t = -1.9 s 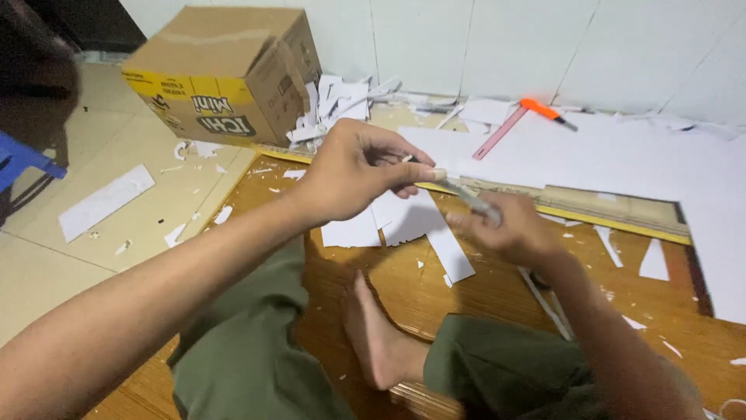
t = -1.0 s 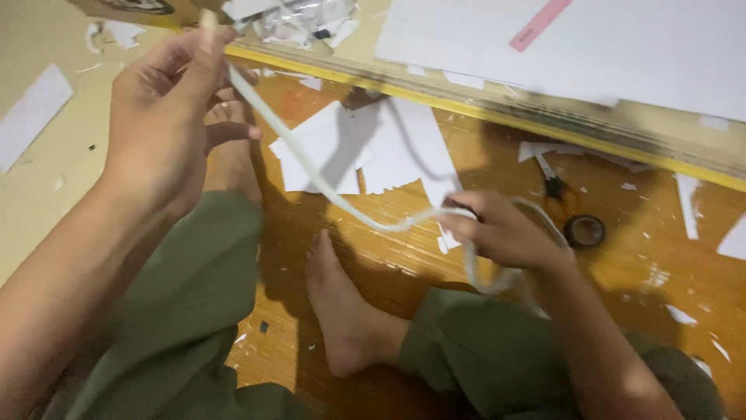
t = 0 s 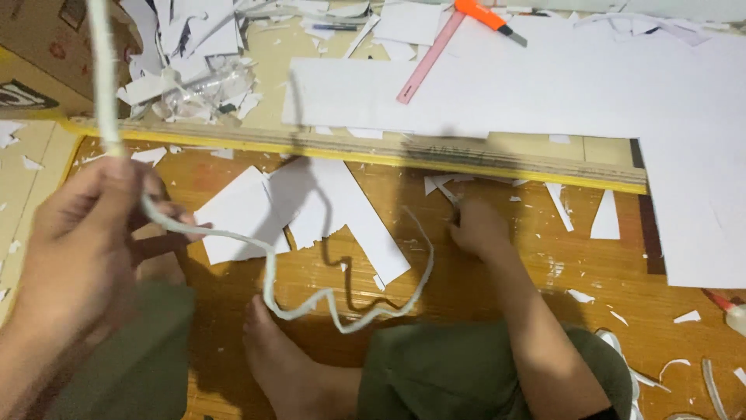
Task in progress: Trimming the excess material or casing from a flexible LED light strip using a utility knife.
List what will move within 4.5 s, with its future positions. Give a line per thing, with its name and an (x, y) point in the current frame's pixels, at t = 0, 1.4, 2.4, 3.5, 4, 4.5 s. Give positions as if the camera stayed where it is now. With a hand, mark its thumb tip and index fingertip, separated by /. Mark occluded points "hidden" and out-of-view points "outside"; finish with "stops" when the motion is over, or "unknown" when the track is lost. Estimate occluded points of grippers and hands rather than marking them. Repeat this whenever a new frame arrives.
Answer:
white flexible LED strip: (270, 286) (517, 398) (462, 385) outside outside hidden
orange and black utility knife: (487, 19) (487, 19) (578, 150) outside outside outside
orange-handled scissors: (456, 205) (551, 334) stops
left hand: (121, 167)/(155, 195) (411, 342)/(430, 313) (506, 339)/(500, 349) unknown
right hand: (456, 229)/(458, 218) (549, 197)/(557, 208) (560, 163)/(564, 175) (541, 375)/(549, 368) outside/(518, 386) (672, 323)/outside

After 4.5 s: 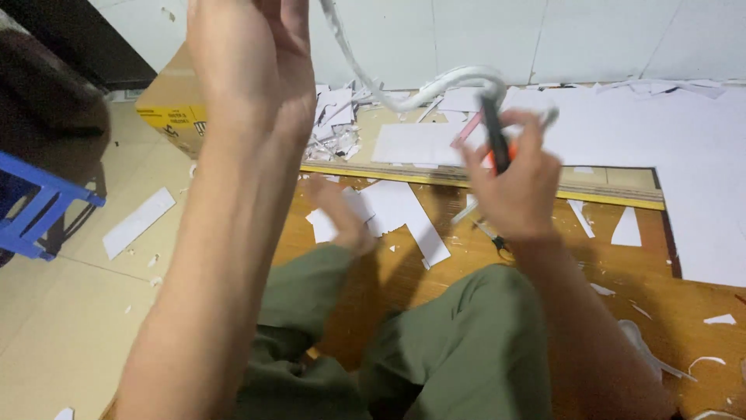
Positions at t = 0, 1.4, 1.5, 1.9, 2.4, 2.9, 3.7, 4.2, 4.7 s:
white flexible LED strip: (425, 93) (393, 240) (403, 233) (430, 248) (428, 217) (421, 220) (436, 205) stops
orange and black utility knife: (498, 146) (405, 209) (411, 209) (419, 211) (436, 225) (444, 186) (458, 169) (462, 173) (463, 174)
left hand: outside (356, 139)/(375, 165) (340, 131)/(371, 148) (306, 120)/(350, 102) (330, 126)/(364, 136) (390, 142)/(401, 137) (421, 143)/(431, 150) (429, 149)/(435, 154) (434, 149)/(436, 154)
right hand: (468, 148)/(498, 124) (387, 238)/(405, 243) (395, 236)/(408, 243) (413, 241)/(408, 237) (421, 248)/(417, 250) (452, 182)/(443, 203) (446, 177)/(445, 182) (452, 178)/(451, 186) (451, 179)/(453, 192)

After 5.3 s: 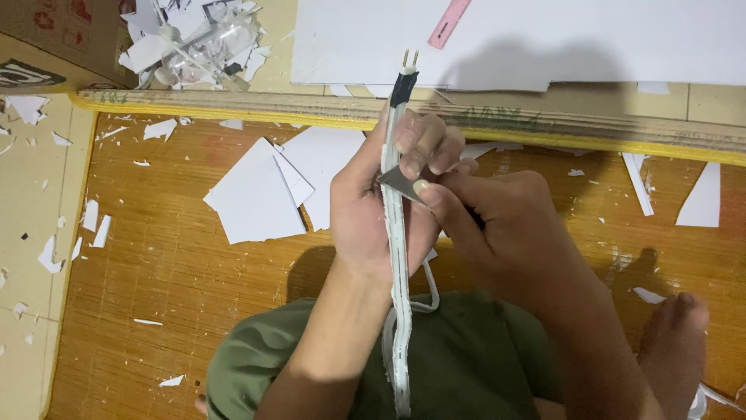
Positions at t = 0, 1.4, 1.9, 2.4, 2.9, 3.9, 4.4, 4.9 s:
white flexible LED strip: (401, 344) (411, 346) (405, 347) (405, 347) (408, 348) (438, 339) (404, 343) (387, 345)
orange and black utility knife: (469, 213) (513, 197) (516, 196) (517, 196) (511, 192) (458, 241) (437, 174) (431, 161)
left hand: (390, 120)/(398, 147) (406, 117)/(450, 118) (418, 125)/(463, 128) (426, 130)/(457, 138) (421, 116)/(447, 127) (362, 93)/(403, 106) (383, 95)/(401, 133) (408, 105)/(429, 132)
right hand: (434, 197)/(452, 223) (474, 176)/(468, 206) (477, 179)/(501, 235) (474, 185)/(499, 238) (458, 201)/(483, 234) (411, 267)/(432, 296) (435, 186)/(446, 239) (440, 172)/(440, 202)

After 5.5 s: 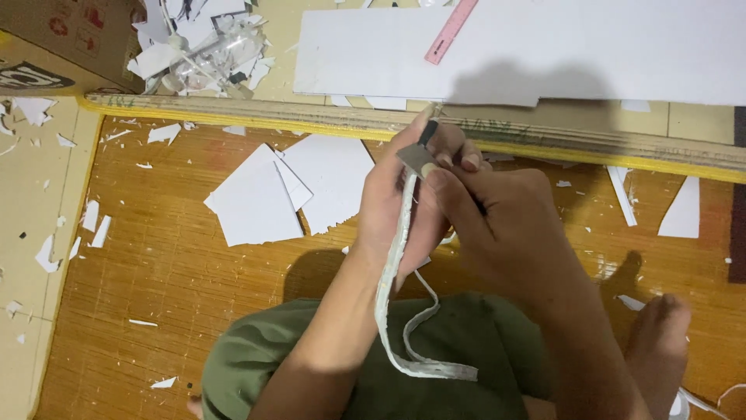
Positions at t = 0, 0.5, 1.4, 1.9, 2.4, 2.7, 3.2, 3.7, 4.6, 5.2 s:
white flexible LED strip: (386, 344) (390, 345) (370, 341) (363, 338) (364, 340) (362, 337) (354, 337) (359, 339) (368, 335) (366, 334)
orange and black utility knife: (449, 182) (446, 179) (439, 178) (455, 192) (457, 193) (456, 193) (451, 190) (439, 179) (446, 199) (421, 213)
left hand: (418, 122)/(429, 153) (427, 122)/(446, 163) (430, 138)/(439, 128) (450, 171)/(444, 120) (420, 118)/(428, 158) (429, 153)/(433, 137) (439, 170)/(448, 136) (421, 119)/(421, 138) (422, 126)/(436, 129) (410, 116)/(405, 148)
right hand: (442, 181)/(451, 211) (453, 182)/(463, 224) (438, 182)/(444, 235) (435, 184)/(439, 207) (433, 182)/(434, 194) (433, 181)/(445, 204) (435, 186)/(453, 224) (436, 175)/(452, 238) (426, 193)/(437, 228) (402, 216)/(421, 244)

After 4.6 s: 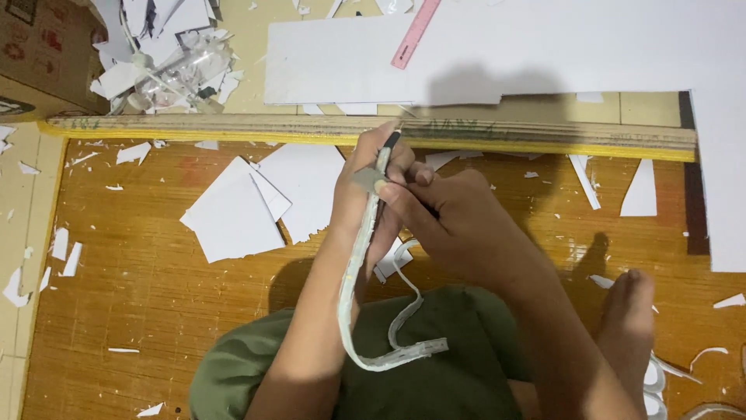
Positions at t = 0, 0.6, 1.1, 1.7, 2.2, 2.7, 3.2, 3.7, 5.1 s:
white flexible LED strip: (346, 338) (344, 338) (350, 332) (364, 325) (373, 309) (363, 312) (374, 315) (362, 317) (359, 318)
orange and black utility knife: (414, 201) (392, 215) (374, 242) (402, 214) (413, 208) (388, 200) (371, 187) (356, 195) (362, 193)
left hand: (387, 132)/(400, 134) (374, 122)/(372, 154) (353, 122)/(373, 133) (341, 100)/(374, 120) (365, 109)/(392, 146) (336, 105)/(360, 147) (340, 110)/(366, 158) (347, 113)/(359, 157) (365, 114)/(370, 156)
right hand: (394, 196)/(408, 229) (373, 219)/(394, 245) (355, 241)/(373, 268) (363, 241)/(380, 244) (377, 227)/(395, 236) (396, 181)/(395, 236) (390, 184)/(384, 240) (368, 190)/(386, 248) (372, 189)/(375, 249)

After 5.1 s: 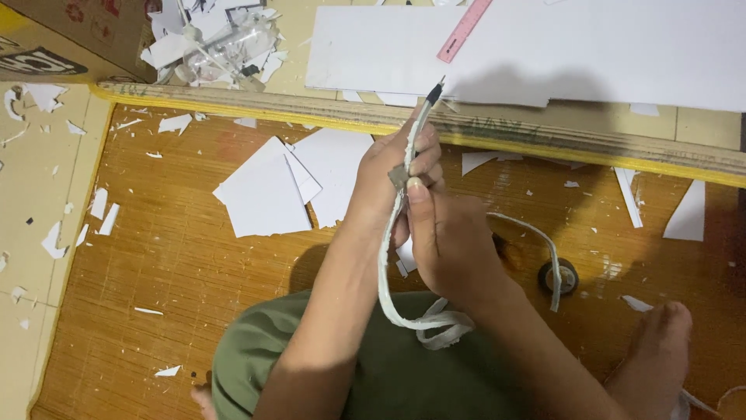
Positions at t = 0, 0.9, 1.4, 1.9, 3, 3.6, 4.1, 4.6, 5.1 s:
white flexible LED strip: (388, 309) (378, 302) (383, 302) (393, 278) (409, 266) stops
orange and black utility knife: (404, 183) (384, 198) (375, 209) (420, 243) (454, 205) (444, 205) (447, 209) (450, 180) (458, 207)
left hand: (415, 102)/(416, 147) (393, 98)/(398, 141) (361, 95)/(379, 134) (327, 83)/(359, 114) (399, 94)/(412, 143) (410, 102)/(409, 144) (425, 107)/(421, 140) (435, 112)/(444, 129) (433, 107)/(431, 139)
right hand: (416, 180)/(410, 242) (406, 192)/(404, 245) (397, 204)/(409, 255) (374, 251)/(415, 274) (428, 201)/(437, 214) (420, 203)/(426, 216) (423, 208)/(437, 231) (450, 185)/(462, 232) (432, 200)/(446, 227)

